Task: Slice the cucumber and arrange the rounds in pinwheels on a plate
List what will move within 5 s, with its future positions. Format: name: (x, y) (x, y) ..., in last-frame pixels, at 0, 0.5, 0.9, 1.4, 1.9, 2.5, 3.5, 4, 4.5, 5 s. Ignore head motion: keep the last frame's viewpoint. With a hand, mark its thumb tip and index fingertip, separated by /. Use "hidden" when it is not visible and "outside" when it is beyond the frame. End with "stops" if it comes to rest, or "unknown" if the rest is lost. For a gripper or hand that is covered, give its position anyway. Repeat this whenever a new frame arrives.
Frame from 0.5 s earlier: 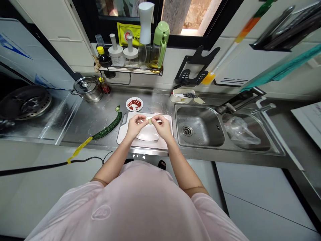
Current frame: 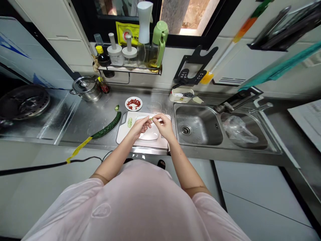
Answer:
thin cucumber slice: (151, 119) (152, 118) (153, 118) (154, 124) stops
left hand: (150, 115)/(152, 123) (153, 118)/(151, 117) (154, 119)/(152, 117) (155, 124)/(153, 122) stops
right hand: (154, 119)/(153, 120) (155, 119)/(154, 120) (155, 121)/(154, 121) (157, 126)/(156, 126) (157, 127)/(156, 127) stops

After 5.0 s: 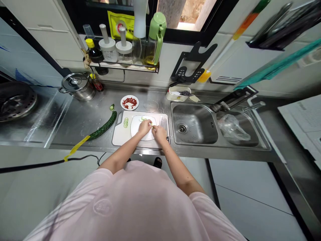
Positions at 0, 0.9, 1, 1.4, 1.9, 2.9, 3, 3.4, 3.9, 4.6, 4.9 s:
left hand: (151, 125)/(152, 124) (151, 125)/(152, 124) (151, 125)/(152, 124) (151, 125)/(152, 123) (148, 126)/(149, 124) (126, 126)/(123, 126) stops
right hand: (153, 129)/(153, 128) (153, 128)/(153, 127) (153, 128)/(153, 127) (152, 128)/(153, 127) (156, 126)/(157, 122) (159, 133)/(158, 130) (160, 133)/(159, 130) (161, 133)/(160, 130) (156, 130)/(154, 127) stops

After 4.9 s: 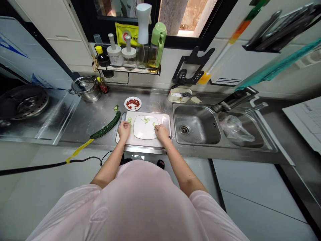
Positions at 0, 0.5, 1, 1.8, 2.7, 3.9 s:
thin cucumber slice: (129, 123) (135, 124) (144, 122) (146, 119) stops
left hand: (129, 124)/(128, 123) (136, 123)/(134, 123) (143, 123)/(141, 120) (141, 118)/(147, 129) (144, 118)/(144, 121) (145, 120)/(143, 117)
right hand: (156, 128)/(155, 128) (157, 125)/(155, 123) (147, 120)/(146, 119) stops

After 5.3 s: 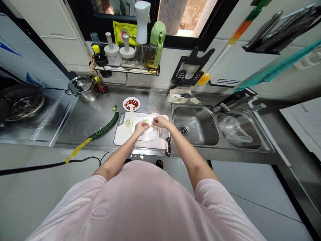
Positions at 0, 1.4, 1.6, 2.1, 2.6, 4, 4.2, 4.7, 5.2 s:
left hand: (149, 126)/(148, 126) (152, 127)/(151, 126) (152, 128)/(151, 127) (152, 128)/(154, 128) (152, 128)/(154, 129) (152, 128)/(154, 129) (151, 127)/(153, 126) (144, 130)/(145, 128) (126, 126)/(125, 124)
right hand: (153, 124)/(154, 125) (156, 126)/(155, 126) (156, 126)/(155, 126) (157, 126)/(157, 125) (157, 126)/(156, 126) (156, 126)/(156, 126) (158, 125)/(156, 123) (160, 128)/(157, 126) (160, 131)/(157, 129)

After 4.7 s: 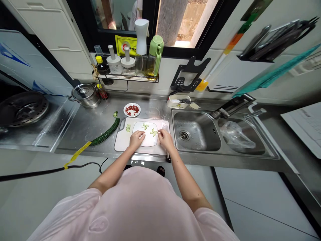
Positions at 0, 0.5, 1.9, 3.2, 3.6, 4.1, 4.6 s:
thin cucumber slice: (128, 130) (128, 130) hidden (145, 128) stops
left hand: (144, 135)/(145, 133) (126, 132)/(125, 130) unknown
right hand: (160, 134)/(157, 132) (160, 136)/(157, 135) (159, 137)/(157, 135) (148, 127)/(146, 128) (147, 128)/(145, 129) (147, 128)/(145, 130) (146, 131)/(145, 132)

